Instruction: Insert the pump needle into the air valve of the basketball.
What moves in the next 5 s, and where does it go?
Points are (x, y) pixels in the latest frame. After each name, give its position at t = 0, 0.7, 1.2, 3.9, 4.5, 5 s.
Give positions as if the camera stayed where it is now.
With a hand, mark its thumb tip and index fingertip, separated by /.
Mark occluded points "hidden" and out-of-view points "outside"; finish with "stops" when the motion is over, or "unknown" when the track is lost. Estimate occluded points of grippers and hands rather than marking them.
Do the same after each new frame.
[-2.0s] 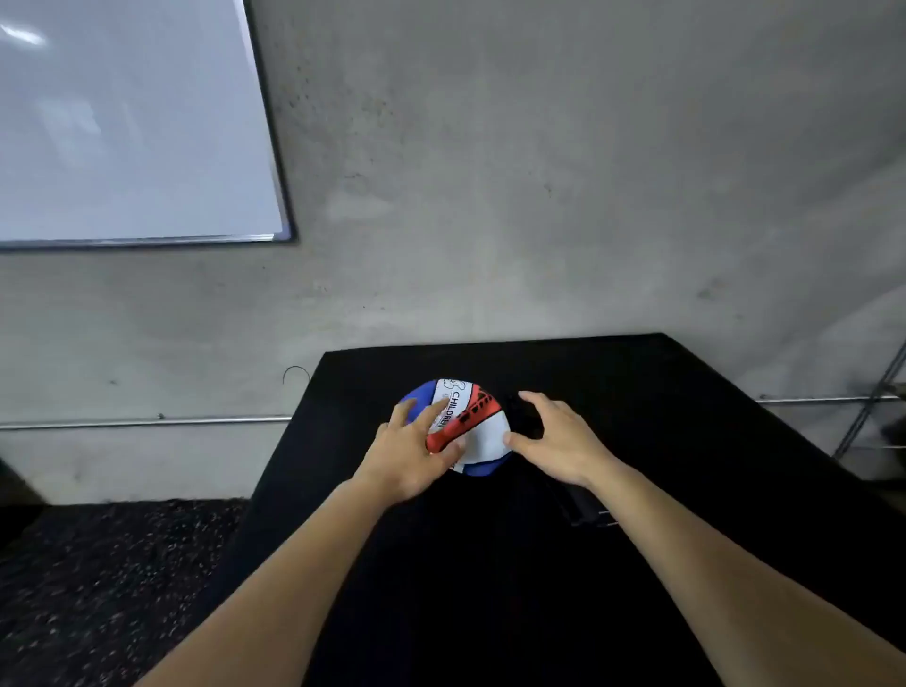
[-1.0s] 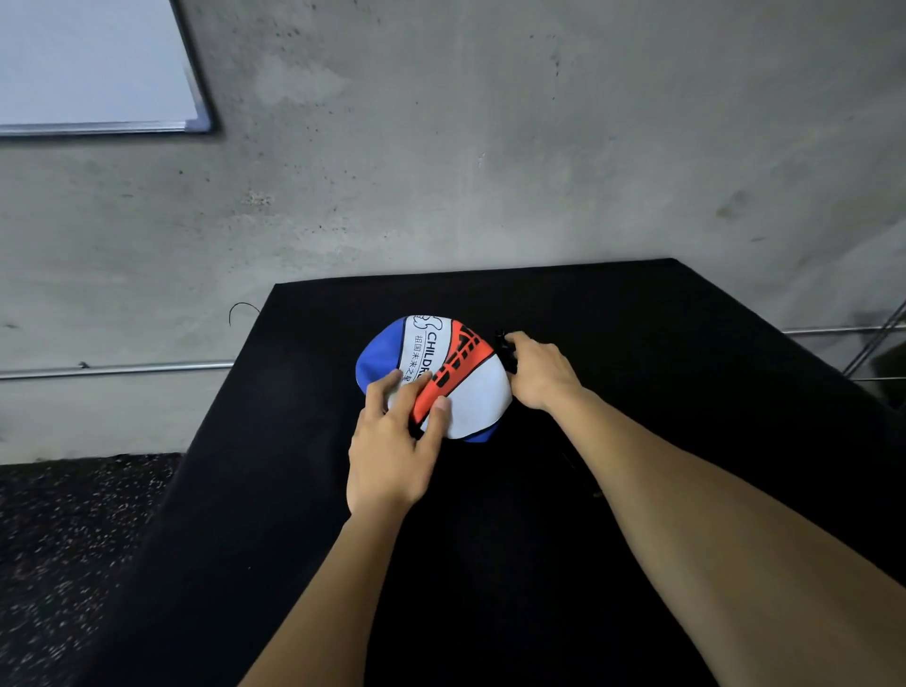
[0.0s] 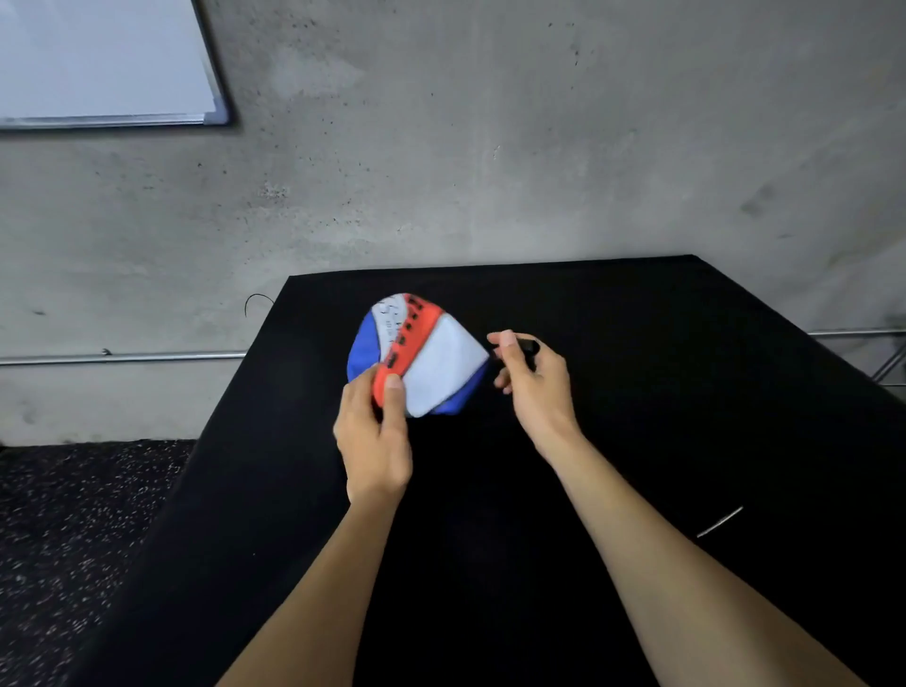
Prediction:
red, white and blue basketball: (416, 356) (368, 312) (389, 294) (389, 313) (405, 323) (365, 299)
black hand pump with hose and needle: (609, 475) (532, 424) (526, 412) (495, 405) (495, 393) (485, 402)
left hand: (387, 376)/(395, 374) (339, 342)/(357, 327) (319, 318)/(394, 312) (353, 304)/(357, 309) (389, 320)/(365, 282) (325, 286)/(353, 287)
right hand: (505, 331)/(490, 337) (427, 312)/(422, 302) (470, 290)/(446, 296) (467, 264)/(456, 260) (476, 278)/(490, 250) (471, 268)/(473, 245)

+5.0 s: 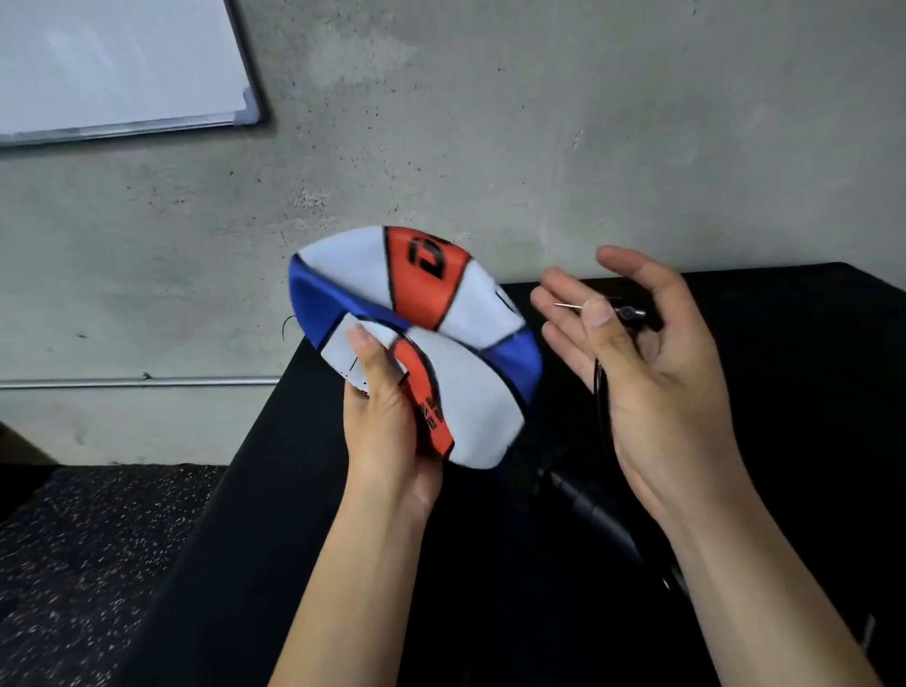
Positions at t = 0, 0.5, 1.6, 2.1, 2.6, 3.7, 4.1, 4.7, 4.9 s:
red, white and blue basketball: (418, 340) (374, 322) (374, 328) (370, 325) (372, 313) (379, 322) (358, 315) (380, 351) (384, 357)
black hand pump with hose and needle: (623, 531) (585, 506) (562, 509) (545, 510) (635, 545) (667, 582) (664, 557) (607, 549) (607, 549)
left hand: (359, 324)/(400, 321) (363, 333)/(417, 331) (421, 352)/(435, 331) (409, 348)/(431, 330) (386, 343)/(417, 321) (381, 352)/(408, 348) (354, 344)/(393, 335) (368, 371)/(323, 366) (363, 376)/(324, 369)
right hand: (597, 299)/(593, 260) (513, 332)/(503, 312) (468, 357)/(469, 329) (463, 356)/(466, 329) (457, 371)/(465, 333) (480, 364)/(488, 355) (478, 354)/(486, 337) (492, 426)/(489, 387) (504, 430)/(504, 398)

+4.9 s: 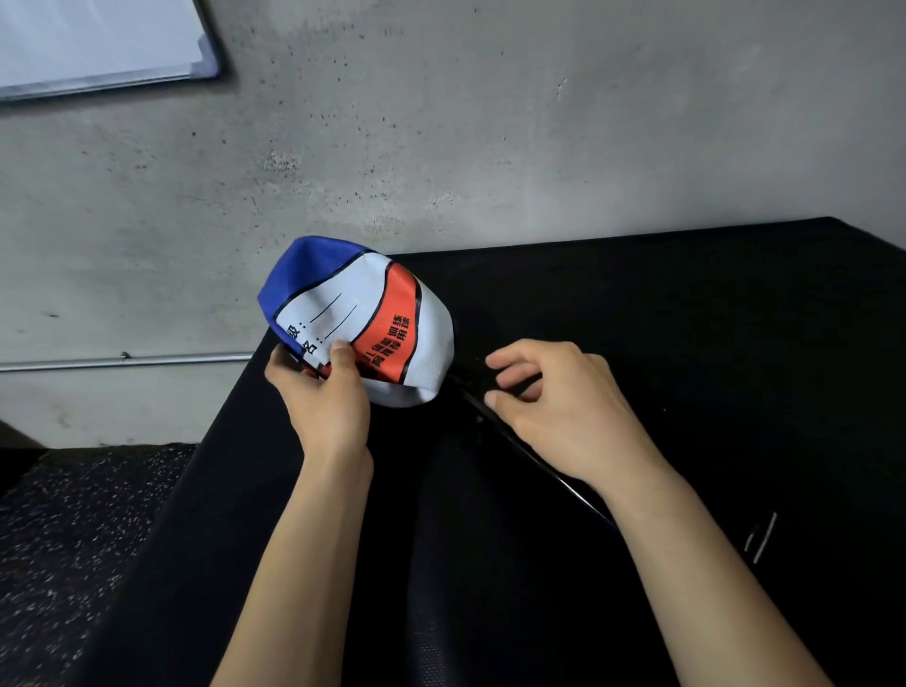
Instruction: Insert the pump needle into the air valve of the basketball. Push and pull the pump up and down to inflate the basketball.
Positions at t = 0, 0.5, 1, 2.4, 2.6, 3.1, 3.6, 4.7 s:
black hand pump with hose and needle: (587, 499) (593, 513) (550, 491) (543, 416) (533, 408) (524, 446) (534, 478) (521, 408)
left hand: (337, 341)/(297, 336) (338, 345)/(296, 333) (337, 343)/(293, 324) (572, 524)/(541, 488) (556, 512)/(525, 477) (559, 517)/(523, 481) (555, 515)/(519, 493) (554, 510)/(513, 478)
right hand: (483, 390)/(483, 358) (478, 437)/(476, 404) (454, 351)/(460, 312) (413, 113)/(488, 123) (417, 68)/(487, 125) (436, 255)/(492, 286) (476, 283)/(517, 328) (417, 61)/(493, 123)

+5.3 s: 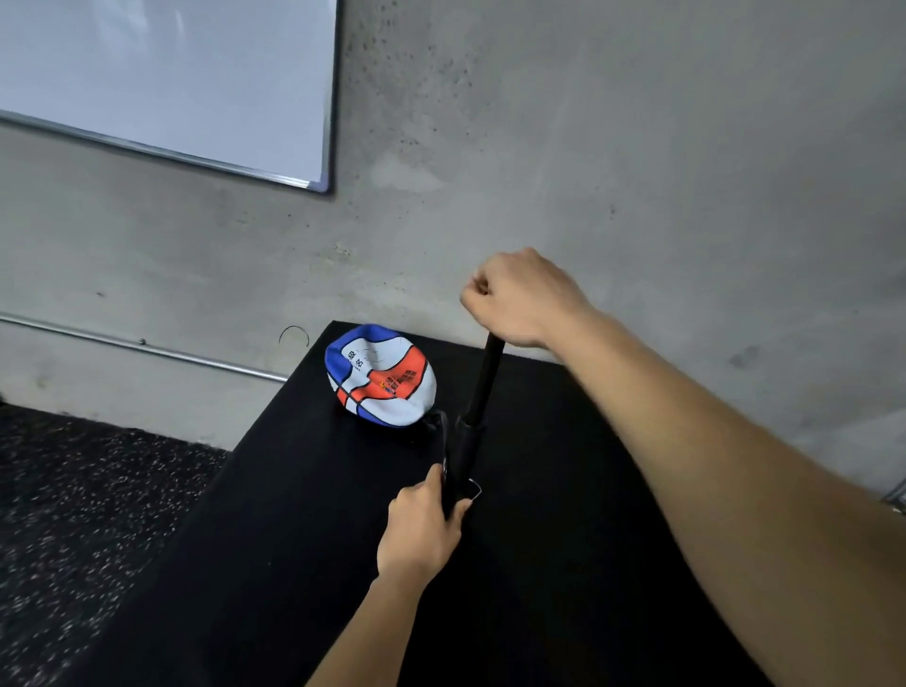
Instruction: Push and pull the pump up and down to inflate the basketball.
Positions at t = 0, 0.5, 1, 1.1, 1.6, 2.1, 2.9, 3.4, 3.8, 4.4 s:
black hand pump with hose and needle: (469, 428) (459, 469) (459, 463) (459, 470) (458, 449) (466, 426) (463, 448) (459, 473) (464, 452) hidden
left hand: (470, 492)/(453, 473) (471, 496)/(454, 478) (466, 493)/(449, 484) (467, 492)/(450, 479) (466, 492)/(448, 476) (469, 491)/(448, 470) (471, 497)/(451, 473) (471, 494)/(448, 458) (472, 487)/(438, 440) unknown
right hand: (474, 292)/(498, 313) (444, 383)/(455, 398) (452, 372)/(463, 393) (445, 388)/(456, 408) (441, 352)/(451, 369) (454, 287)/(470, 300) (459, 333)/(470, 345) (446, 383)/(455, 396) (460, 341)/(469, 360) unknown

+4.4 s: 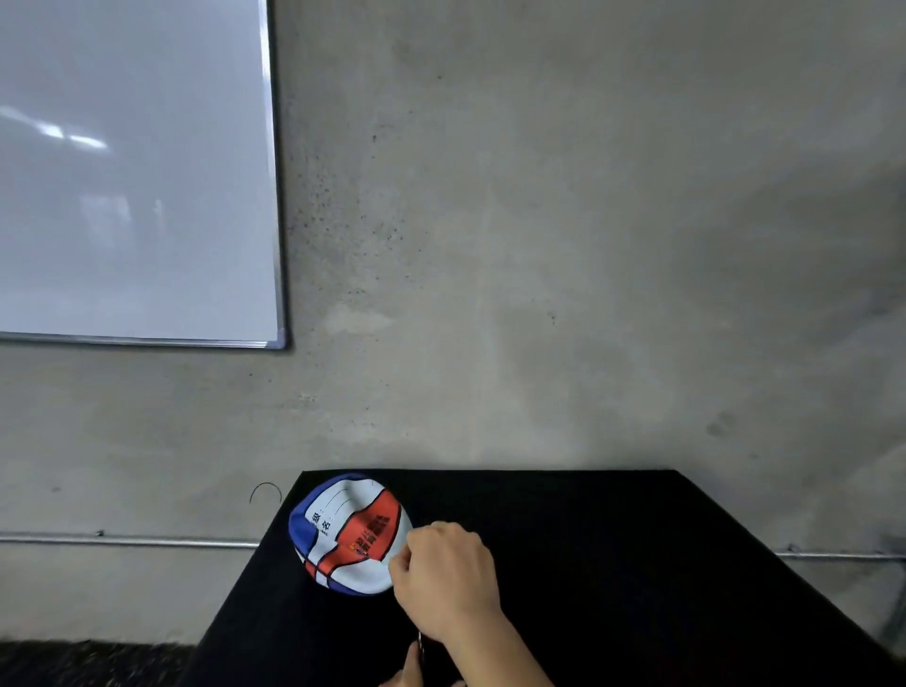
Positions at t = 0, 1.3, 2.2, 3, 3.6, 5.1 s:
black hand pump with hose and needle: hidden hidden (438, 625) (437, 595) (439, 660) (441, 600)

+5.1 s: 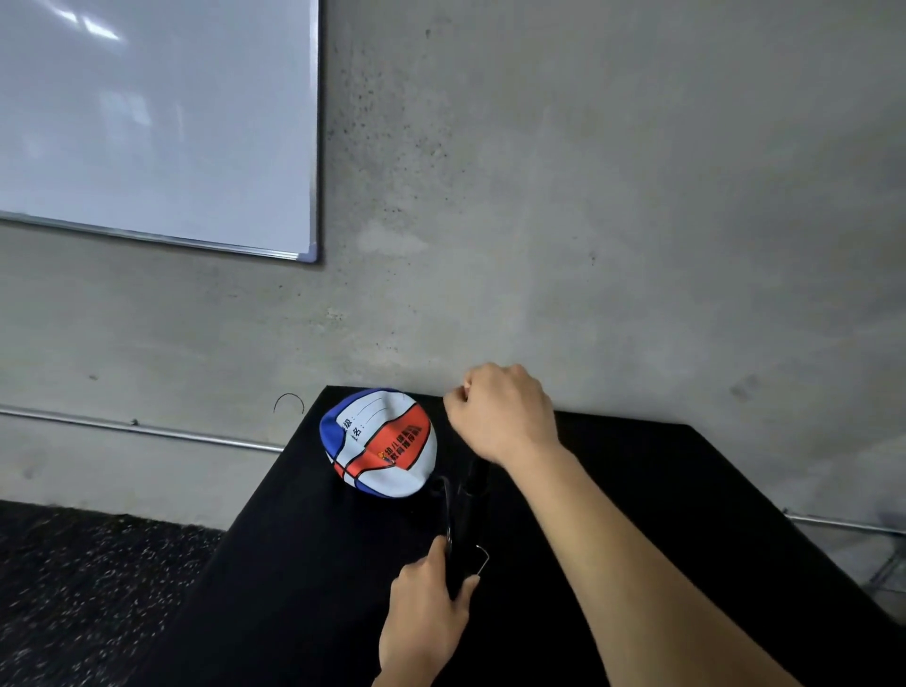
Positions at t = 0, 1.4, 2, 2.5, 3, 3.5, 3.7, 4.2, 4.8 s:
black hand pump with hose and needle: (469, 503) (464, 519) (459, 557) (472, 481) (463, 535) (468, 511) (461, 537) (464, 508) (465, 524)
left hand: (479, 565)/(454, 531) (479, 568)/(456, 533) (474, 570)/(454, 536) (479, 562)/(460, 531) (479, 563)/(458, 536) (476, 562)/(457, 530) (471, 560)/(450, 533) (478, 557)/(454, 511) (477, 568)/(450, 522)
right hand: (458, 387)/(473, 404) (445, 428)/(459, 432) (427, 468)/(441, 472) (462, 353)/(476, 357) (443, 455)/(456, 458) (458, 425)/(470, 433) (434, 453)/(445, 458) (442, 402)/(456, 414) (442, 442)/(455, 450)

